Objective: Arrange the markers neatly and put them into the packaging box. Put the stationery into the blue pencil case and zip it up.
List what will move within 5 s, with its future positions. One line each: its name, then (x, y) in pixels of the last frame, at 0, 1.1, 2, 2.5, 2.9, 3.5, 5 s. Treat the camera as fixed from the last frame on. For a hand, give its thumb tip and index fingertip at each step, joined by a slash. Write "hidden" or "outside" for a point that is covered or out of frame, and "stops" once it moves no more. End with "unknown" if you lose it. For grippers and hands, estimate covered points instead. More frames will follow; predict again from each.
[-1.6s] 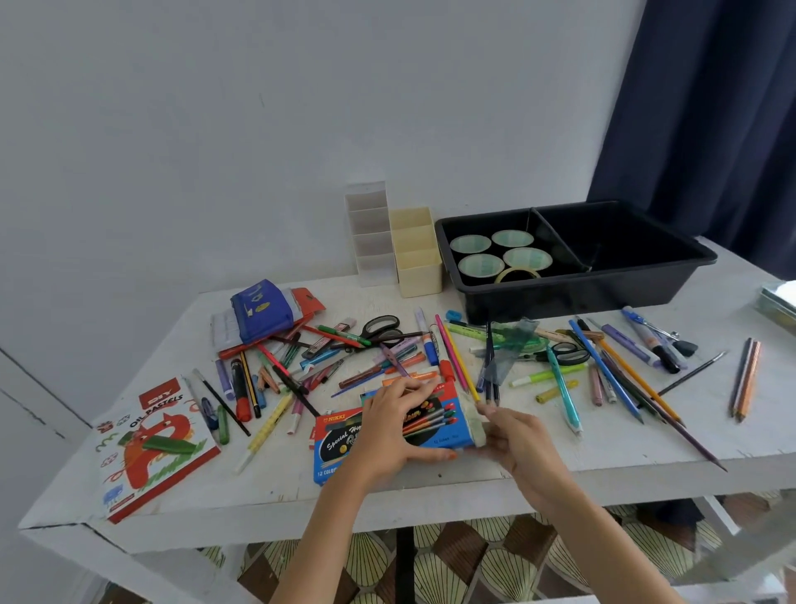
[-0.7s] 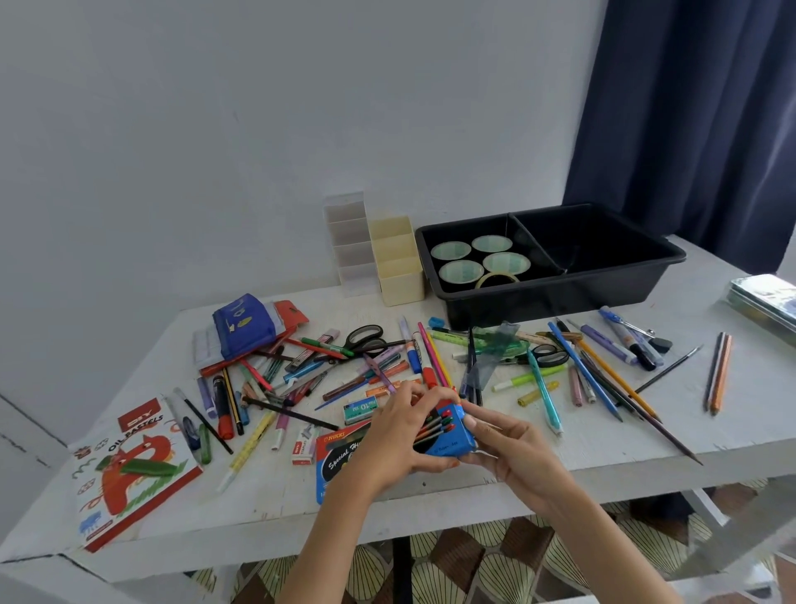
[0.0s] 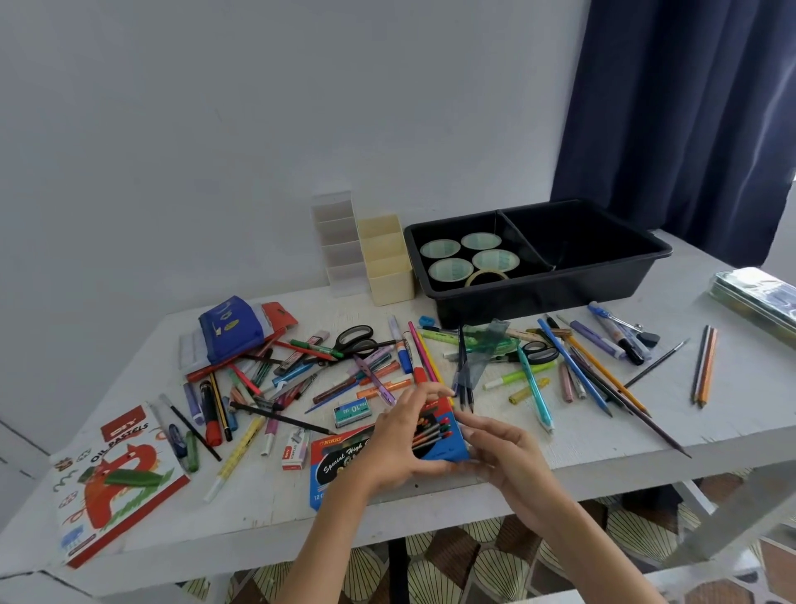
blue and red watercolour marker box: (388, 450) (529, 396) outside outside outside (771, 264) hidden
left hand: (457, 463)/(458, 394) (451, 370)/(455, 347) outside/(764, 281) outside/(749, 294) outside (536, 320)/(550, 307) (214, 345)/(211, 349)
right hand: (466, 430)/(450, 420) (613, 396)/(611, 383) outside outside outside (574, 341)/(559, 329) (252, 322)/(262, 320)

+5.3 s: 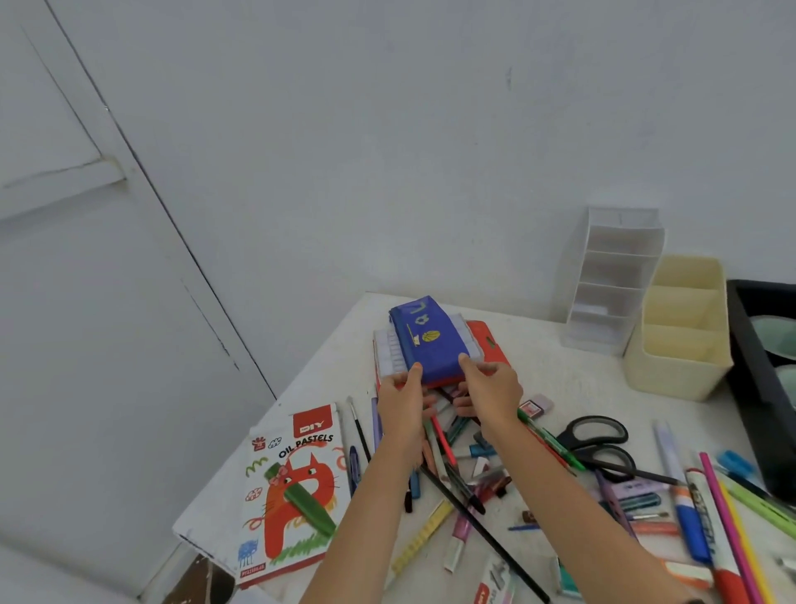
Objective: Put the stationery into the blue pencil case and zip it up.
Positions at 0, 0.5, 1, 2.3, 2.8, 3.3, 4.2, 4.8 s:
blue mesh pencil case: (428, 339) (425, 340) (474, 363) (400, 399) (399, 397) (378, 377) (372, 376) (353, 406)
dark green mechanical pencil: (551, 440) (551, 440) (551, 440) (515, 383) (393, 411) (375, 397) (365, 392) (361, 407)
clear pencil lead case: (530, 410) (530, 410) (530, 410) (530, 410) (530, 410) (509, 422) (513, 375) (371, 413)
left hand: (417, 365)/(415, 374) (408, 337)/(415, 340) (394, 360)/(421, 357) (368, 408)/(360, 364) (370, 412)/(361, 364) (360, 402)/(337, 361) (349, 402)/(333, 358) (336, 422)/(320, 371)
right hand: (463, 355)/(470, 365) (458, 390)/(449, 389) (567, 353)/(576, 331) (546, 398)/(523, 375) (502, 379)/(479, 365) (521, 415)/(525, 415) (513, 360)/(511, 361) (413, 382)/(395, 368)

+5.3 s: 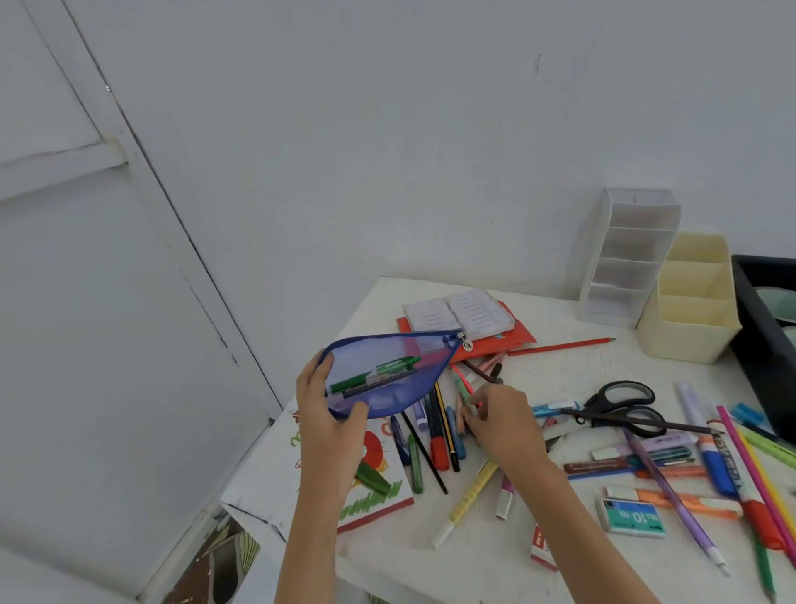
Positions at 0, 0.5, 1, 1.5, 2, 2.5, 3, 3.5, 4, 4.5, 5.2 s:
blue mesh pencil case: (388, 372) (349, 380) (395, 387) (395, 378) (480, 400) (596, 429) (677, 509) (640, 413) (635, 375) (640, 380) (716, 446)
dark green mechanical pencil: (374, 374) (339, 386) (380, 391) (389, 383) (479, 394) (585, 423) (673, 508) (628, 412) (622, 369) (631, 376) (693, 440)
clear pencil lead case: (377, 385) (345, 394) (371, 392) (396, 391) (477, 408) hidden hidden hidden hidden hidden hidden
pale green pen: (466, 399) (489, 376) (389, 395) (399, 383) (485, 397) (607, 440) (716, 536) (661, 427) (644, 380) (646, 389) (736, 462)
small blue sharpener: (749, 415) (749, 415) (749, 415) (749, 415) (749, 415) (749, 415) (749, 415) (749, 415) (723, 400) (690, 382) (763, 442)
left hand: (359, 400)/(335, 348) (327, 408)/(294, 367) (370, 413)/(345, 363) (370, 405)/(345, 359) (446, 424)/(434, 368) (557, 455)/(536, 391) (648, 553)/(604, 475) (611, 449)/(580, 384) (602, 393)/(583, 340) (610, 401)/(584, 346) (673, 467)/(651, 397)
right hand: (470, 403)/(469, 401) (483, 389)/(487, 381) (427, 391)/(412, 372) (557, 396)/(534, 380) (663, 480)/(643, 459) (780, 531)/(748, 514) outside (774, 440)/(746, 424) (746, 413)/(728, 390) (706, 372)/(697, 352) outside

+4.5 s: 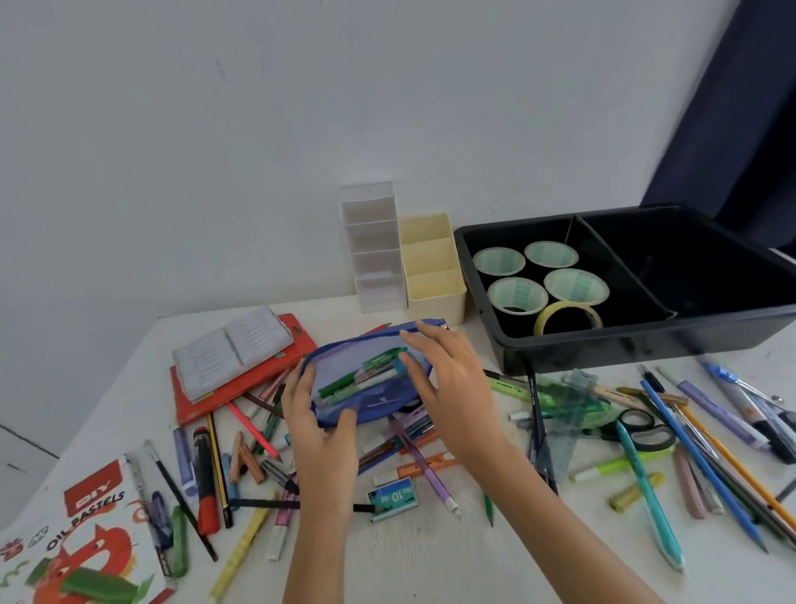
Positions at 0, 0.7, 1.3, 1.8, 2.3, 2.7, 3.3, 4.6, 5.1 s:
blue mesh pencil case: (368, 374) (421, 417) (465, 437) (480, 442) (452, 432) (461, 434) (519, 427) (685, 404) (706, 438)
dark green mechanical pencil: (361, 372) (404, 419) (451, 439) hidden hidden hidden hidden hidden hidden
pale green pen: (363, 385) (420, 429) (468, 449) (486, 453) (462, 444) (471, 445) hidden hidden hidden
small blue sharpener: (404, 362) (452, 400) (506, 424) hidden hidden hidden hidden hidden hidden
translucent grey-blue ruler: (566, 421) (580, 402) (565, 359) (467, 436) (442, 432) (450, 433) (494, 428) (647, 406) (659, 441)
translucent green protractor: (572, 403) (572, 403) hidden hidden (558, 400) (611, 365) (547, 426) (712, 394) (726, 420)
blue and silver drawing compass: (744, 385) (744, 385) (744, 385) (744, 385) (744, 385) (744, 385) (744, 385) (732, 380) outside
left hand: (346, 402)/(314, 357) (393, 450)/(364, 393) (437, 467)/(414, 404) (440, 466)/(417, 406) (419, 460)/(393, 402) (426, 460)/(403, 401) (481, 444)/(463, 389) (651, 432)/(625, 376) (682, 470)/(634, 414)
right hand: (409, 352)/(406, 334) (561, 432)/(588, 399) (575, 399)/(574, 380) (595, 414)/(571, 396) (580, 423)/(557, 379) (644, 384)/(633, 370) (602, 442)/(575, 416) (755, 397)/(745, 371) outside

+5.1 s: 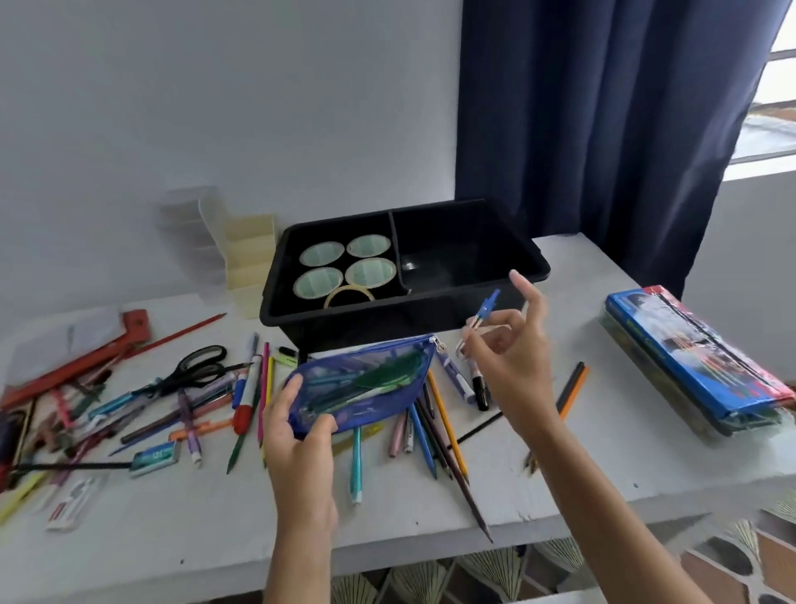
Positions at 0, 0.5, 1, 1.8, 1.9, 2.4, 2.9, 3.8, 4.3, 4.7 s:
blue mesh pencil case: (361, 385) (354, 395) (343, 389) (342, 421) (343, 423) (352, 424) (256, 490) (186, 524) (210, 520) (207, 532)
translucent grey-blue ruler: (348, 392) (341, 401) (331, 396) (322, 423) (326, 424) (330, 429) (240, 508) (168, 532) (190, 526) (191, 531)
translucent green protractor: (392, 371) (380, 385) (368, 377) (366, 403) (363, 406) (375, 407) (295, 475) (214, 521) (236, 513) (241, 517)
blue and silver drawing compass: (479, 319) (370, 399) (359, 395) (355, 429) (350, 435) (359, 439) (262, 534) (132, 573) (166, 560) (181, 559)
small black eraser: (507, 377) (507, 377) (506, 376) (389, 369) (374, 389) (375, 421) (287, 493) (219, 501) (239, 491) (242, 497)
left hand: (328, 410)/(300, 368) (324, 419)/(300, 375) (311, 420)/(285, 372) (307, 441)/(285, 389) (307, 444)/(287, 392) (306, 452)/(287, 396) (183, 522)/(178, 469) (123, 550)/(128, 493) (157, 539)/(168, 474) (147, 555)/(169, 492)
right hand: (469, 327)/(500, 281) (406, 369)/(395, 356) (516, 378)/(498, 347) (384, 380)/(381, 353) (366, 402)/(361, 381) (421, 400)/(413, 380) (328, 457)/(323, 431) (252, 505)/(258, 477) (279, 498)/(272, 483) (290, 504)/(266, 488)

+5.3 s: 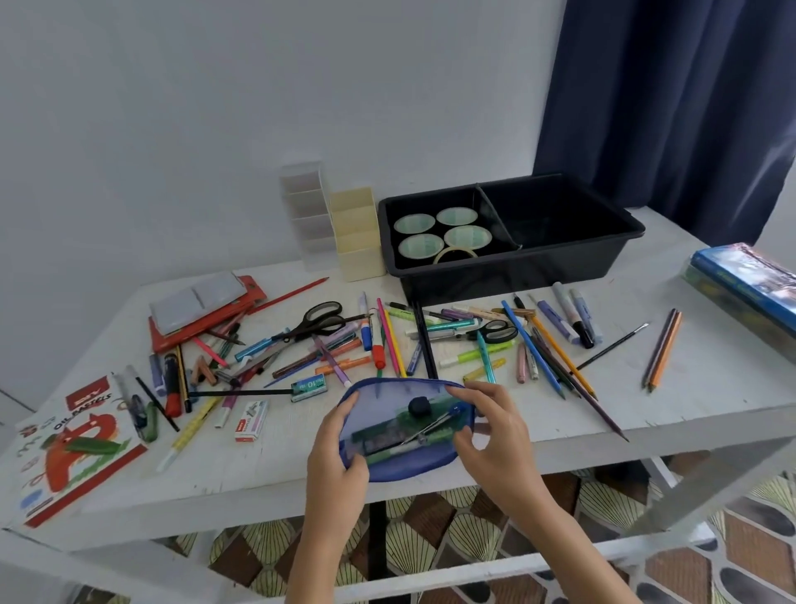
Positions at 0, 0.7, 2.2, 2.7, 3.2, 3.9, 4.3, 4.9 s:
blue mesh pencil case: (405, 428) (499, 403) (455, 399) (460, 402) (391, 448) (239, 465) (216, 458) (125, 454)
translucent grey-blue ruler: (389, 433) (478, 408) (437, 402) (444, 408) (376, 460) (218, 480) (207, 472) hidden
translucent green protractor: (428, 420) (518, 399) (476, 384) (483, 387) (411, 426) (261, 445) (246, 446) hidden
blue and silver drawing compass: (429, 428) (527, 414) (477, 403) (485, 406) (420, 444) (269, 459) (240, 467) hidden
small black eraser: (419, 406) (515, 383) (465, 374) (473, 378) (400, 417) (250, 438) (234, 439) hidden
bunch of coloured pencils: (557, 362) (557, 362) (535, 347) (535, 339) (535, 339) (535, 339) (535, 339) hidden
left hand: (358, 450)/(363, 390) (443, 414)/(451, 355) (405, 425)/(402, 360) (416, 428)/(408, 365) (349, 492)/(326, 428) (185, 511)/(168, 447) (178, 473)/(175, 435) (61, 486)/(51, 476)
right hand: (455, 426)/(445, 388) (597, 376)/(581, 374) (534, 383)/(531, 363) (533, 382)/(521, 357) (472, 416)/(455, 400) (321, 407)/(301, 393) (292, 432)/(263, 404) (211, 400)/(206, 382)

